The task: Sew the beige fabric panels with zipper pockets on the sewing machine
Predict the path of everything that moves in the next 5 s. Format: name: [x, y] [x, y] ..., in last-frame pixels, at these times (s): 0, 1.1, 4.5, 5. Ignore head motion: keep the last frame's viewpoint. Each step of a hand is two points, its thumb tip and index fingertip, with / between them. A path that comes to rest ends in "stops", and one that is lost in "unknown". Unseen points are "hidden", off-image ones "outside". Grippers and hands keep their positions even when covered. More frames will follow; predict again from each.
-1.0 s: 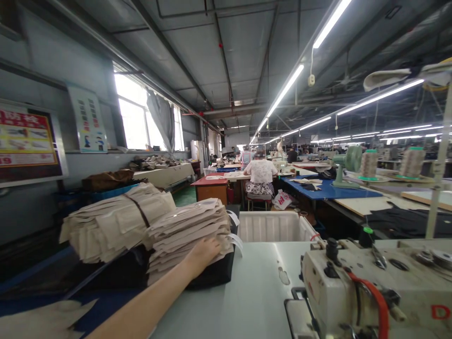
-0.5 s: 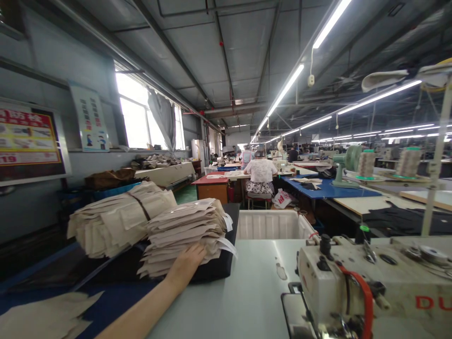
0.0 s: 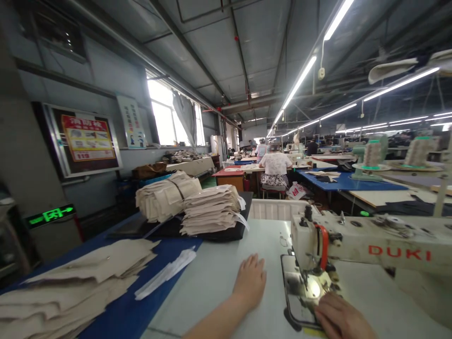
beige fabric panel with zipper pocket: [102, 261] [102, 261] hidden [123, 273]

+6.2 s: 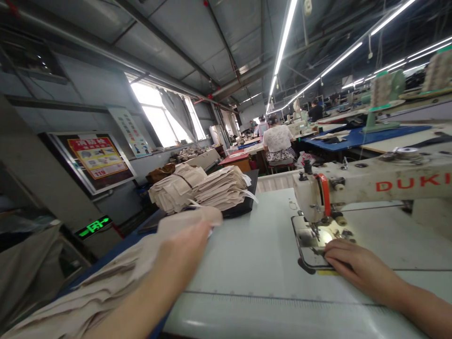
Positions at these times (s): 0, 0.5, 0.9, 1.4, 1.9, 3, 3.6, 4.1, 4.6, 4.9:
beige fabric panel with zipper pocket: [178, 231] [261, 276] [267, 272] [270, 271] [270, 271] [267, 269] [268, 261] [267, 259] [269, 254] [271, 249]
small white label strip: hidden hidden hidden hidden [188, 252] [245, 244] [300, 246] [304, 247] [315, 249] [300, 239]
left hand: [187, 227]/[193, 222] [297, 282]/[302, 275] [301, 270]/[299, 251] [190, 248]/[193, 250] [189, 251]/[192, 257] [237, 250]/[239, 251] [292, 247]/[297, 252] [295, 246]/[305, 254] [310, 244]/[316, 254] [309, 243]/[319, 253]
right hand: [330, 259]/[329, 267] [330, 253]/[332, 264] [326, 277]/[320, 280] [325, 279]/[318, 279] [326, 280]/[316, 276] [322, 274]/[317, 276] [328, 279]/[322, 277] [328, 280]/[321, 276] [328, 282]/[322, 277] [327, 283]/[323, 279]

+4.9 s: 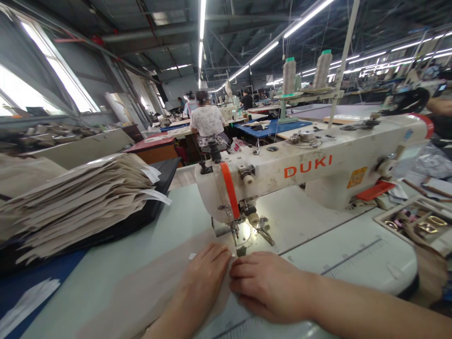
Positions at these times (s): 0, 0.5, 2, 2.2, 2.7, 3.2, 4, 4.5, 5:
beige fabric panel with zipper pocket: [162, 295] [167, 290] [157, 304] [163, 292] [171, 279] [170, 275] [179, 270] outside hidden
small white label strip: [212, 255] [213, 255] [199, 262] [201, 257] [205, 246] [205, 246] [204, 264] [203, 282] hidden
left hand: [221, 257]/[233, 264] [216, 260]/[234, 259] [229, 272]/[235, 251] [232, 267]/[238, 248] [233, 257]/[239, 241] [233, 258]/[239, 242] [232, 247]/[236, 234] [193, 315]/[193, 272] unknown
right hand: [239, 305]/[235, 298] [239, 306]/[236, 298] [239, 260]/[241, 258] [242, 253]/[243, 253] [242, 244]/[243, 246] [243, 246]/[245, 249] [244, 242]/[247, 247] [245, 245]/[246, 251] [243, 251]/[245, 262]

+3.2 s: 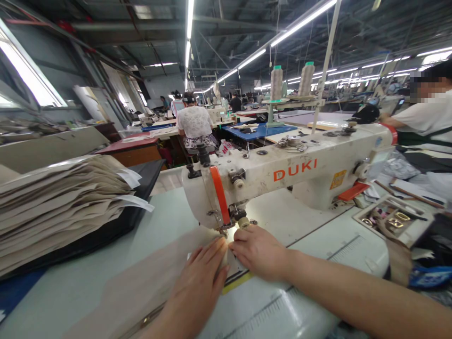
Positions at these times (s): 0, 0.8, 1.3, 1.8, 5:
beige fabric panel with zipper pocket: [152, 292] [162, 286] outside hidden outside
small white label strip: [191, 255] [190, 276] [189, 295] hidden hidden
left hand: [222, 266]/[229, 248] [221, 254]/[225, 240] [178, 335]/[178, 286] unknown
right hand: [233, 252]/[235, 255] [234, 248]/[237, 253] [234, 251]/[236, 258] [233, 258]/[235, 270] [235, 273]/[229, 274]

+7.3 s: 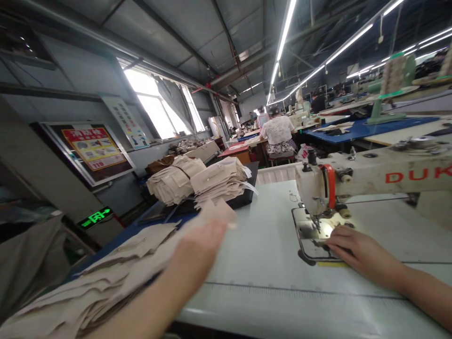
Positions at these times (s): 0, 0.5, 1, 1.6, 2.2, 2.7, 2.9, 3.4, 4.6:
beige fabric panel with zipper pocket: [185, 240] [262, 268] [263, 258] [268, 259] [269, 260] [268, 258] [264, 258] [264, 253] [264, 246]
small white label strip: hidden hidden hidden hidden [186, 244] [177, 237] [197, 233] [303, 242] [311, 240]
left hand: [213, 238]/[226, 232] [283, 270]/[285, 248] [287, 259]/[283, 241] [183, 244]/[185, 245] [181, 247]/[186, 251] [173, 244]/[176, 247] [196, 238]/[198, 237] [294, 239]/[300, 242] [303, 239]/[309, 246]
right hand: [328, 245]/[325, 251] [329, 241]/[327, 249] [324, 264]/[322, 268] [325, 261]/[317, 265] [325, 261]/[317, 263] [324, 259]/[316, 264] [323, 258]/[318, 264] [326, 261]/[319, 259] [325, 275]/[320, 270]

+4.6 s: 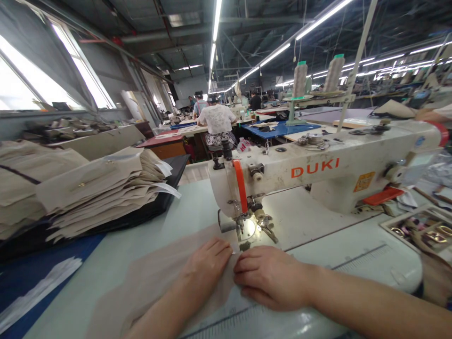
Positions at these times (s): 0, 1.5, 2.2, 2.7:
beige fabric panel with zipper pocket: [166, 287] [173, 275] [165, 285] [176, 266]
small white label strip: [233, 252] hidden [200, 256] [210, 242]
left hand: [224, 253]/[232, 259] [226, 253]/[237, 254] [229, 272]/[236, 252] [236, 255]/[243, 239]
right hand: [242, 296]/[239, 289] [243, 291]/[242, 290] [241, 258]/[243, 257] [246, 244]/[249, 244]

